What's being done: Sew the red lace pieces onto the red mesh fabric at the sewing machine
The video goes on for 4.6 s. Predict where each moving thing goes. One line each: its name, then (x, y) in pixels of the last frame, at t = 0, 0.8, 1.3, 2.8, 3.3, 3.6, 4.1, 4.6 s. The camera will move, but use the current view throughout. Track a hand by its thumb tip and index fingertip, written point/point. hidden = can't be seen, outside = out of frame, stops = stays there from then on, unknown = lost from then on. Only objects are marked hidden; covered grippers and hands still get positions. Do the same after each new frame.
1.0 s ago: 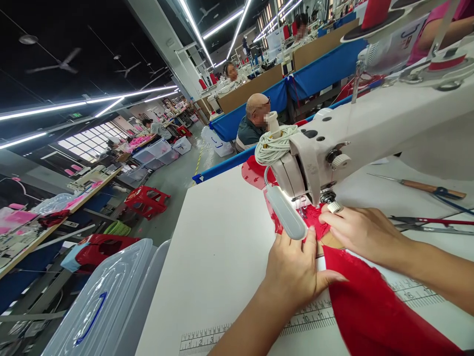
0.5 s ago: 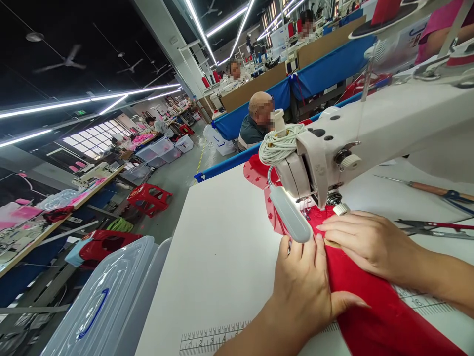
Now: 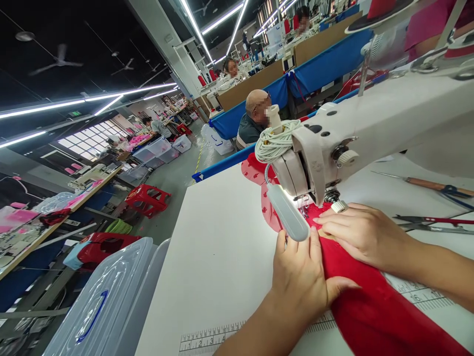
red mesh fabric with lace: (317, 218) (313, 214) (312, 214) (261, 214) (264, 218) (256, 221) (271, 228) (277, 232)
red mesh fabric panel: (378, 309) (379, 309) (378, 309) (330, 235) stops
left hand: (372, 290)/(322, 230) (368, 284)/(319, 231) (352, 270)/(317, 225) (258, 236)/(268, 243) (251, 203)/(249, 208) (239, 204)/(243, 198) (261, 211)/(256, 202) (271, 223)/(273, 206)
right hand: (334, 227)/(324, 236) (339, 224)/(317, 227) (335, 221)/(313, 221) unknown

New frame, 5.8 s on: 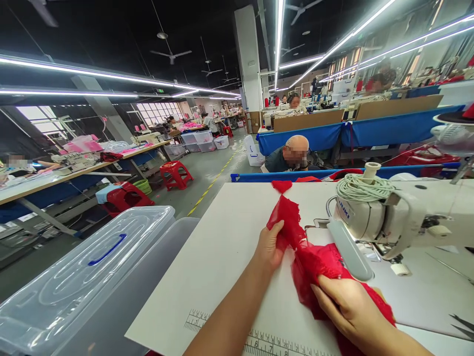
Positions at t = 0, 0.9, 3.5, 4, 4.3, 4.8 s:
left hand: (287, 216)/(286, 216) (304, 225)/(303, 232) (299, 223)/(296, 229) (287, 219)/(285, 222) (284, 221)/(284, 224) (282, 216)/(279, 223)
right hand: (313, 286)/(330, 308) (307, 281)/(313, 296) (305, 273)/(310, 281) (319, 264)/(312, 266) (322, 264)/(320, 272) (313, 281)/(321, 304)

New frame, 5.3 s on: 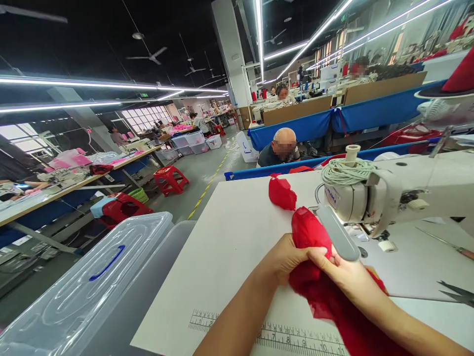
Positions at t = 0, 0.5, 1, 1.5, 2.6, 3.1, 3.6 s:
red mesh fabric with lace: (313, 247) (301, 262) (300, 278) (313, 275) (330, 290) (337, 298) (333, 311)
left hand: (329, 250)/(328, 247) (284, 211)/(285, 219) (280, 209)/(277, 224) (326, 242)/(320, 237) (336, 243)/(329, 240) (334, 242)/(327, 242) (346, 287)/(338, 273)
right hand: (308, 250)/(317, 268) (304, 285)/(312, 288) (308, 309)/(323, 326) (316, 252)/(313, 260) (349, 294)/(347, 281) (360, 310)/(337, 291) (368, 324)/(352, 292)

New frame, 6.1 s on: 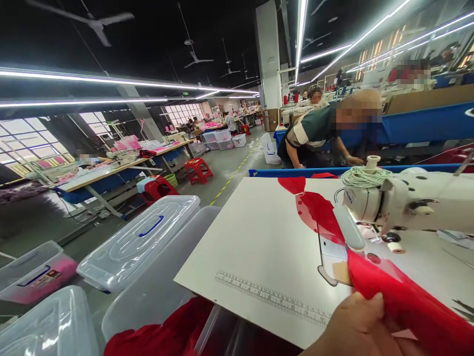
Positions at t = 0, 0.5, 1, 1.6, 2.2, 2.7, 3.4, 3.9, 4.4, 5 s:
red mesh fabric with lace: (400, 297) (391, 294) (411, 340) (390, 329) (383, 339) (387, 332) (392, 338) (381, 317) (386, 312) (389, 316)
left hand: (379, 292)/(418, 296) (385, 301)/(401, 293) (369, 291)/(386, 296) (345, 312)/(344, 323) (372, 283)/(353, 284) (372, 283)/(355, 283) (351, 284)/(366, 292) (342, 249)/(347, 256) (364, 278)/(355, 260) (364, 282)/(355, 258)

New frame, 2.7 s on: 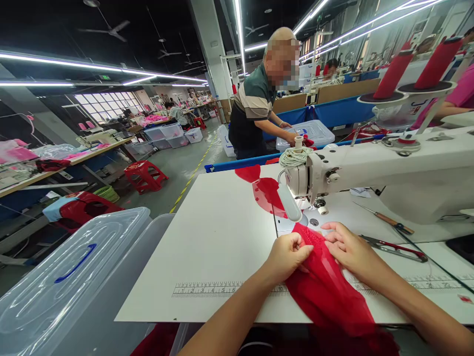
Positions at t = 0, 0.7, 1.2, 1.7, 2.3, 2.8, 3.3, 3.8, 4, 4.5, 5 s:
red mesh fabric with lace: (324, 282) (328, 285) (321, 271) (323, 266) (325, 268) (325, 267) (326, 264) stops
left hand: (313, 247)/(301, 252) (299, 253)/(309, 256) (291, 226)/(295, 231) (307, 245)/(301, 232) (308, 248)/(301, 230) (308, 246)/(300, 230) (309, 247)/(301, 225) (313, 252)/(300, 243) (310, 245)/(301, 236) (320, 260)/(305, 232) (317, 257)/(303, 230)
right hand: (322, 242)/(318, 233) (310, 239)/(298, 239) (318, 237)/(299, 237) (318, 233)/(301, 234) (319, 231)/(301, 228) (320, 230)/(303, 229) (320, 229)/(304, 228) (318, 233)/(302, 232) (320, 237)/(303, 237) (315, 237)/(303, 238) (314, 234)/(302, 234)

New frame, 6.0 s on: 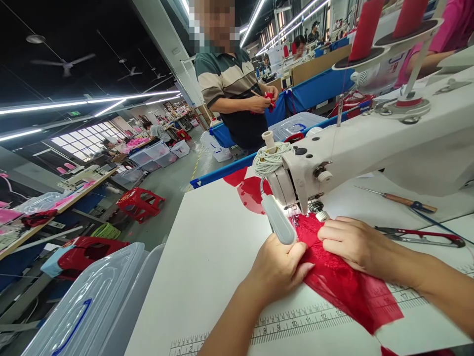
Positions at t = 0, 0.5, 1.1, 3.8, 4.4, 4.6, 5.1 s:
red mesh fabric with lace: (341, 275) (338, 276) (340, 281) (317, 233) (324, 228) (304, 225) (322, 225)
left hand: (314, 263)/(307, 253) (317, 266)/(301, 260) (330, 282)/(314, 248) (288, 244)/(286, 248) (306, 243)/(301, 243) unknown
right hand: (330, 240)/(336, 259) (336, 250)/(341, 270) (335, 246)/(307, 242) (326, 227)/(322, 218) (324, 225)/(319, 220) (317, 226)/(314, 214) (325, 219)/(329, 220)

